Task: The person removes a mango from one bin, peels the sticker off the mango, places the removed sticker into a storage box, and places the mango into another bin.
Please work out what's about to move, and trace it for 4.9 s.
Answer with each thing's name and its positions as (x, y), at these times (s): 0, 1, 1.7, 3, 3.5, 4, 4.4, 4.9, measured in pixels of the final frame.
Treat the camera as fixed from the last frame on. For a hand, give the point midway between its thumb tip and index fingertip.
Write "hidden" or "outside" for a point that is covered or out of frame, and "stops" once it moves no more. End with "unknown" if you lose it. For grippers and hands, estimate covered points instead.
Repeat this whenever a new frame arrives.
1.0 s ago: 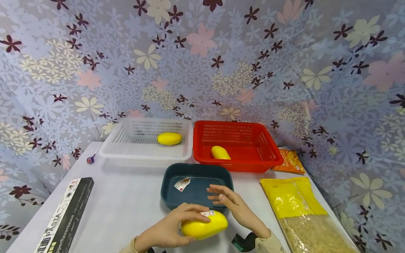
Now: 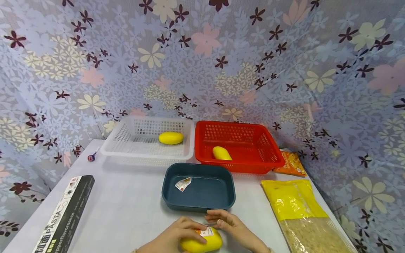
white and orange sticker: (204, 231) (200, 232) (203, 230) (204, 232) (205, 232) (205, 233) (203, 232) (194, 202)
left hand: (207, 246) (203, 227) (209, 222) (211, 221) (215, 218) (213, 225) (213, 224) (202, 196)
right hand: (216, 213) (210, 225) (209, 228) stops

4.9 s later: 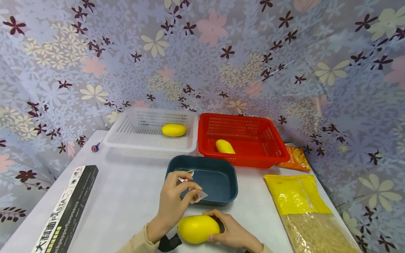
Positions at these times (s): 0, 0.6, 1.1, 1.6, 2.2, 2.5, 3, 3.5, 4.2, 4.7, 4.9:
white and orange sticker: (197, 196) (195, 181) (192, 182) (190, 183) (191, 184) (191, 184) (191, 185) hidden hidden (188, 189) (188, 189)
left hand: (205, 190) (201, 175) (200, 180) (199, 185) (199, 186) (199, 183) (202, 177) (205, 175) (204, 171) (205, 162) (208, 158)

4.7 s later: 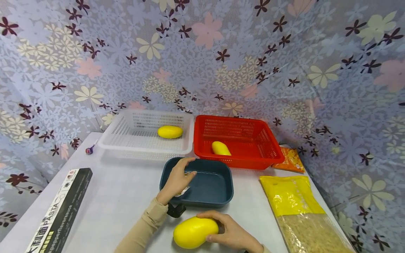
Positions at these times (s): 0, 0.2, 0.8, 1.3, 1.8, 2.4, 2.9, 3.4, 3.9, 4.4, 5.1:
yellow mango: (196, 233) (198, 230) (204, 219) (209, 216) (219, 199) (223, 173) (224, 149) (225, 140) (222, 137) (218, 146) (225, 147)
left hand: (201, 164) (204, 160) (212, 156) (212, 149) (211, 148) stops
right hand: (206, 222) (208, 220) (216, 211) (220, 207) (230, 194) (234, 170) (235, 148) (235, 139) (231, 136) stops

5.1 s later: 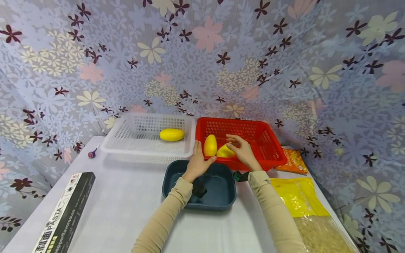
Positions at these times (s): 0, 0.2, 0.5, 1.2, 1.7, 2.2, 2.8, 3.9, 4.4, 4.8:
left hand: (213, 149) (212, 148) (211, 149) (205, 154) (188, 146) (179, 143) (179, 135) (185, 122) (183, 124) (182, 125)
right hand: (231, 140) (232, 140) (234, 143) (223, 150) (202, 154) (196, 154) (191, 148) stops

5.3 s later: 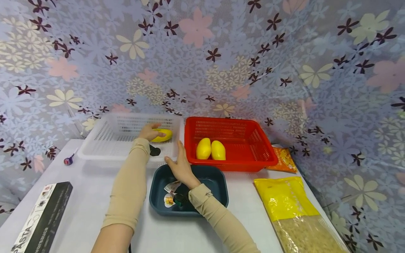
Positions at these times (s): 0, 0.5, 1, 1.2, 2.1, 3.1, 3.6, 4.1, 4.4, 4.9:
yellow mango: (160, 135) (161, 133) (166, 139) (164, 138) (164, 125) (166, 127) (168, 147) (170, 167) (169, 175) (183, 201)
left hand: (169, 129) (168, 132) (170, 138) (171, 136) (169, 123) (170, 127) (172, 146) (173, 166) (173, 175) (185, 199)

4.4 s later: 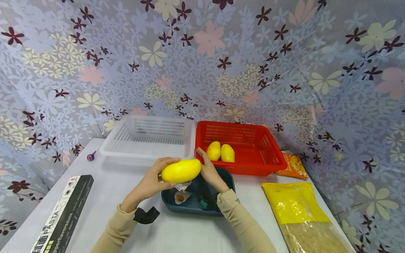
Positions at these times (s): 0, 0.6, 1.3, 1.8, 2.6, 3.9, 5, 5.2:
yellow mango: (181, 171) (193, 195) (204, 229) (196, 239) (193, 240) (196, 237) stops
white and orange sticker: hidden hidden hidden hidden (188, 245) (193, 237) (197, 238) (197, 239)
left hand: (184, 172) (195, 194) (206, 227) (199, 234) (189, 228) (199, 229) (207, 226) (210, 222)
right hand: (201, 153) (213, 165) (219, 184) (215, 202) (208, 219) (203, 230) stops

